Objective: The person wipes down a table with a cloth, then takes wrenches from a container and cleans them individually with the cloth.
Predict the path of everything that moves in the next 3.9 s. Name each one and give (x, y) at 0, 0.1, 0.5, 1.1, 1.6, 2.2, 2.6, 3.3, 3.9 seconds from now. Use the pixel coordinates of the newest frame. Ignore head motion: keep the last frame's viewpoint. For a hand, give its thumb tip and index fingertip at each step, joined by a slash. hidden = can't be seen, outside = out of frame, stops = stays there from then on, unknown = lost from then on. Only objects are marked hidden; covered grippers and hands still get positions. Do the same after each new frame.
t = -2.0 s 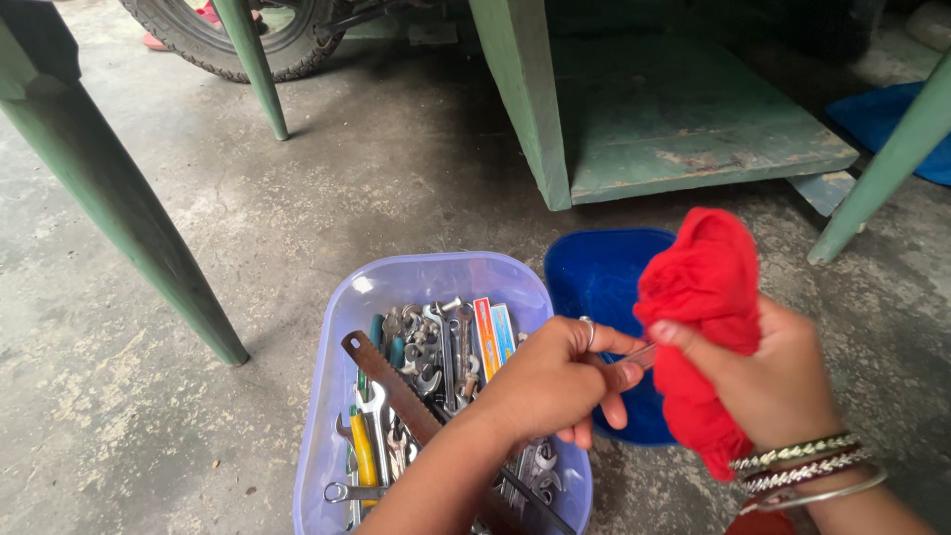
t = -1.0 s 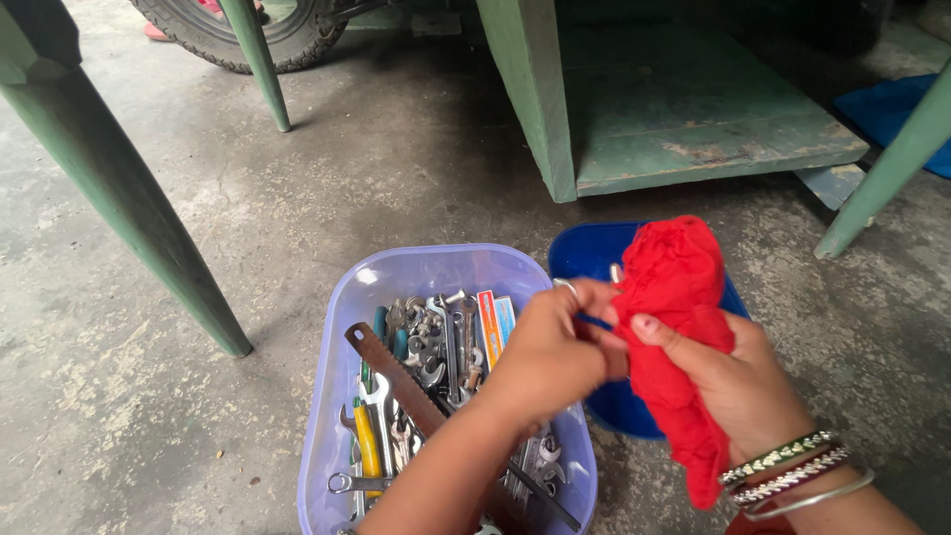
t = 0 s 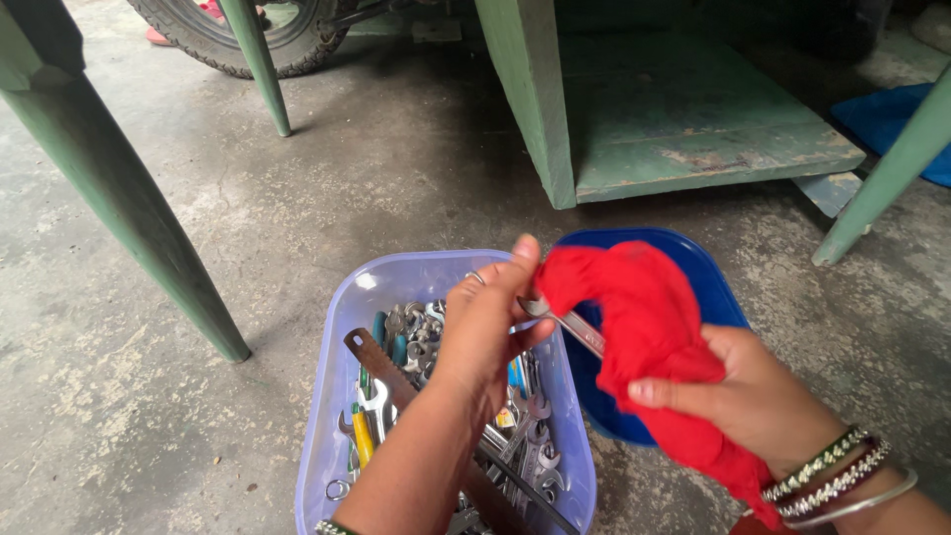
red cloth: (654, 342) (670, 335) (744, 298) (718, 297) (622, 324) (626, 323) (693, 334) (707, 344) (772, 338)
silver open-end wrench: (585, 334) (587, 332) (636, 353) (625, 324) (637, 318) (638, 315) (600, 279) (640, 310) (678, 338)
left hand: (535, 246)/(541, 279) (513, 237)/(541, 273) (594, 288)/(581, 328) (599, 312)/(605, 334) (594, 280)/(617, 322) (577, 252)/(595, 319) (566, 261)/(579, 298) (682, 337)/(675, 336) (647, 324)/(651, 347)
right hand: (635, 385)/(629, 363) (647, 367)/(644, 345) (701, 315)/(710, 295) (754, 324)/(755, 304) (635, 373)/(640, 313) (642, 358)/(644, 310) (702, 352)/(708, 329) (699, 304)/(696, 300) (778, 296)/(781, 269)

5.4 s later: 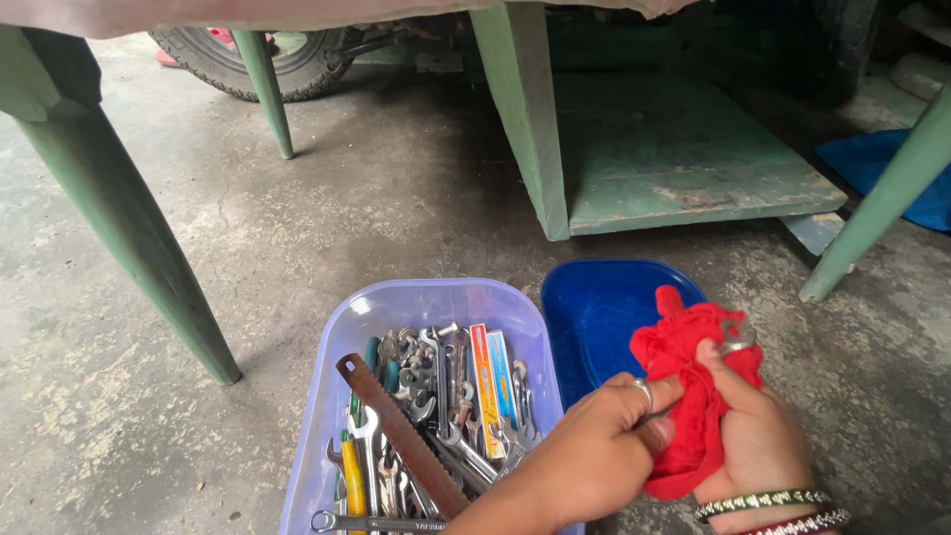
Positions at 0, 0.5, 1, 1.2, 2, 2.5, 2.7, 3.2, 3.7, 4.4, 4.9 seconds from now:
red cloth: (691, 383) (714, 377) (761, 341) (803, 337) (658, 348) (636, 366) (644, 386) (683, 400) (700, 388) (668, 405) (671, 406)
silver open-end wrench: (698, 383) (699, 382) (659, 337) (623, 315) (624, 329) (625, 340) (593, 321) (647, 364) (659, 376) (655, 356) (653, 358)
left hand: (671, 421)/(684, 380) (663, 406)/(670, 394) (623, 382)/(633, 374) (601, 345)/(608, 342) (613, 346)/(624, 370) (593, 293)/(600, 387) (574, 311)/(580, 361) (626, 376)/(647, 387) (639, 385)/(657, 397) (626, 368)/(635, 394) (626, 368)/(644, 383)
right hand: (714, 341)/(684, 335) (716, 334)/(721, 313) (764, 326)/(789, 287) (803, 321)/(837, 273) (683, 411)/(651, 344) (662, 430)/(628, 360) (676, 426)/(638, 369) (687, 372)/(678, 339) (689, 361)/(701, 327) (651, 377)/(653, 353) (653, 374)/(661, 352)

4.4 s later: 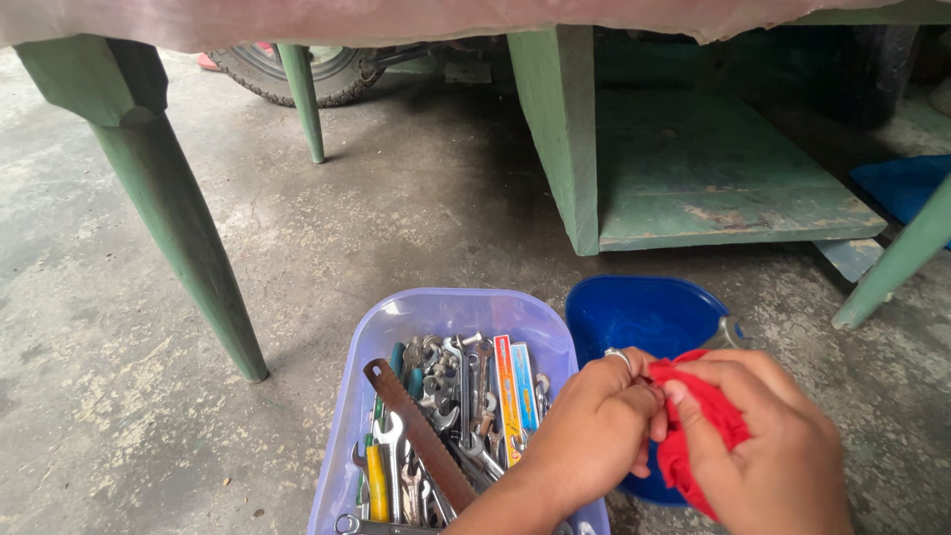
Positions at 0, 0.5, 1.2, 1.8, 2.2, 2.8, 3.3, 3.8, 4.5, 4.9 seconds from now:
red cloth: (698, 424) (701, 425) (730, 416) (729, 419) (713, 425) (752, 411) (690, 395) (689, 396) (734, 392) (776, 436)
silver open-end wrench: (687, 374) (684, 376) (688, 382) (684, 364) (690, 365) (678, 363) (690, 365) (691, 371) (676, 375) (679, 396)
left hand: (657, 385)/(664, 411) (658, 384)/(674, 401) (667, 399)/(683, 407) (651, 397)/(670, 352) (639, 399)/(664, 364) (630, 400)/(649, 370) (648, 403)/(667, 375) (653, 415)/(660, 374) (641, 411)/(663, 378) (637, 424)/(666, 400)
right hand: (681, 395)/(684, 371) (683, 392)/(692, 370) (721, 371)/(736, 354) (723, 375)/(734, 353) (709, 385)/(711, 363) (744, 376)/(772, 339) (677, 393)/(691, 355) (677, 400)/(689, 358) (725, 382)/(741, 343) (774, 372)/(771, 359)

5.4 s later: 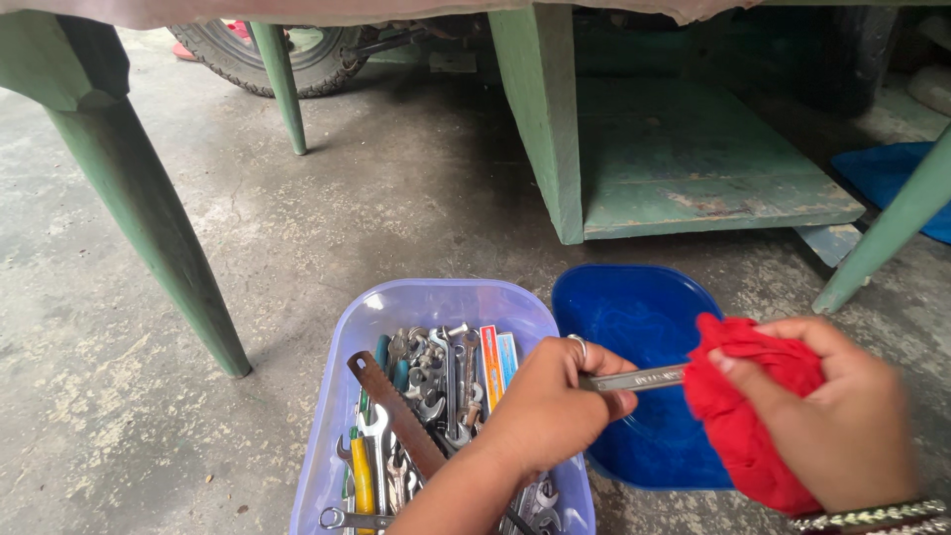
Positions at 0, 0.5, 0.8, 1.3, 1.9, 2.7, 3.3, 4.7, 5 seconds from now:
red cloth: (747, 404) (755, 401) (745, 384) (747, 410) (677, 428) (678, 443) (667, 436) (671, 438) (663, 449)
silver open-end wrench: (654, 377) (649, 372) (655, 388) (609, 331) (577, 328) (588, 338) (590, 346) (570, 339) (574, 342)
left hand: (631, 400)/(638, 385) (627, 394)/(635, 379) (642, 408)/(643, 405) (610, 372)/(624, 362) (611, 385)/(606, 363) (616, 378)/(605, 346) (612, 358)/(597, 354) (583, 349)/(574, 329) (593, 363)/(582, 331)
right hand: (724, 361)/(747, 340) (751, 348)/(770, 335) (765, 378)/(785, 336) (760, 338)/(773, 328) (641, 394)/(648, 367) (642, 424)/(639, 389) (649, 413)/(652, 369) (637, 404)/(637, 380) (623, 429)/(624, 401)

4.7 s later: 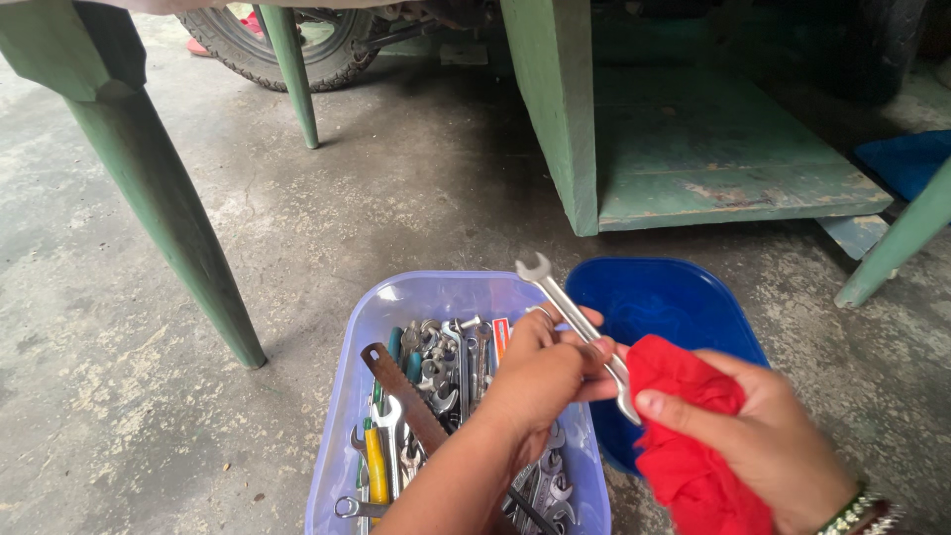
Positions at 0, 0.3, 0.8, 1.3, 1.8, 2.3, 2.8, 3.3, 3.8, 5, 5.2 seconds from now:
red cloth: (687, 431) (679, 442) (720, 411) (847, 373) outside outside outside outside outside (605, 423) (598, 429)
silver open-end wrench: (584, 330) (588, 333) (652, 395) (773, 343) outside outside outside outside outside hidden hidden
silver bolt: (470, 322) (470, 322) (470, 322) (470, 322) hidden hidden hidden hidden hidden hidden (491, 304)
left hand: (597, 341)/(587, 321) (607, 355)/(596, 323) (646, 378)/(669, 363) (741, 372)/(747, 307) outside outside outside outside outside (486, 351)/(463, 325) (494, 349)/(470, 342)
right hand: (652, 397)/(652, 372) (638, 421)/(638, 393) (713, 343)/(695, 344) (915, 306)/(907, 293) outside outside outside outside outside (607, 455)/(598, 389) (605, 452)/(589, 394)

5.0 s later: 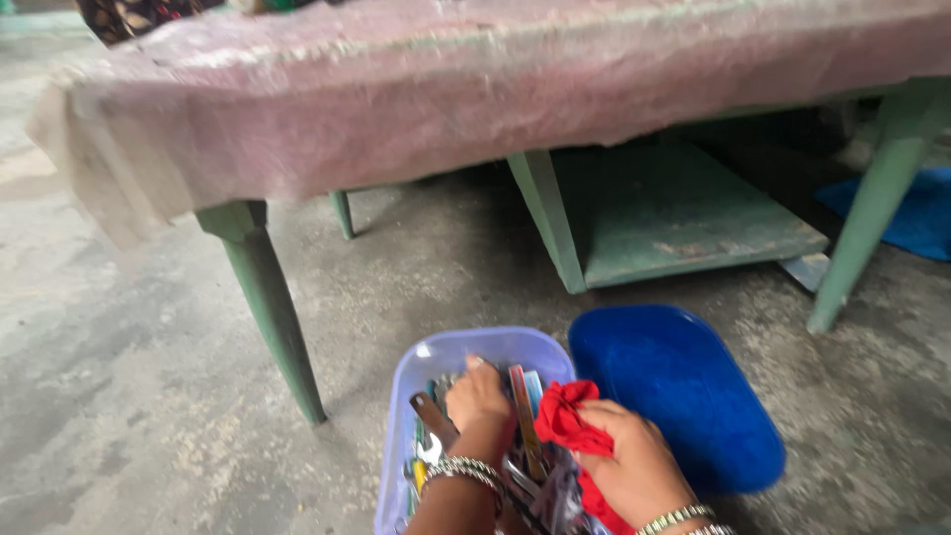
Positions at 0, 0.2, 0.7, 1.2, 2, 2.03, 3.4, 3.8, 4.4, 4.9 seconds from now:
red cloth: (576, 431) (570, 434) (662, 456) (691, 432) (684, 450) (682, 452) (628, 482) (657, 431) (781, 417) (705, 413)
long ring spanner: hidden (485, 418) (479, 402) (545, 443) (498, 451) (495, 448) (458, 417) (489, 466) (658, 419) (705, 401)
silver bolt: hidden (491, 354) (555, 332) (664, 391) (625, 430) (622, 430) (591, 430) hidden hidden hidden
left hand: (492, 393)/(472, 374) (497, 390)/(479, 386) (562, 365)/(558, 362) (645, 409)/(653, 403) (610, 445)/(609, 456) (608, 447)/(607, 455) (535, 368)/(542, 344) (612, 426)/(629, 413) (608, 432)/(574, 447) (632, 446)/(624, 440)
right hand: (579, 454)/(569, 407) (575, 449)/(562, 410) (645, 436)/(636, 407) (700, 392)/(675, 369) (680, 429)/(669, 413) (679, 432)/(669, 415) (628, 436)/(622, 438) (681, 366)/(647, 361) (790, 365)/(788, 369) (687, 380)/(690, 376)

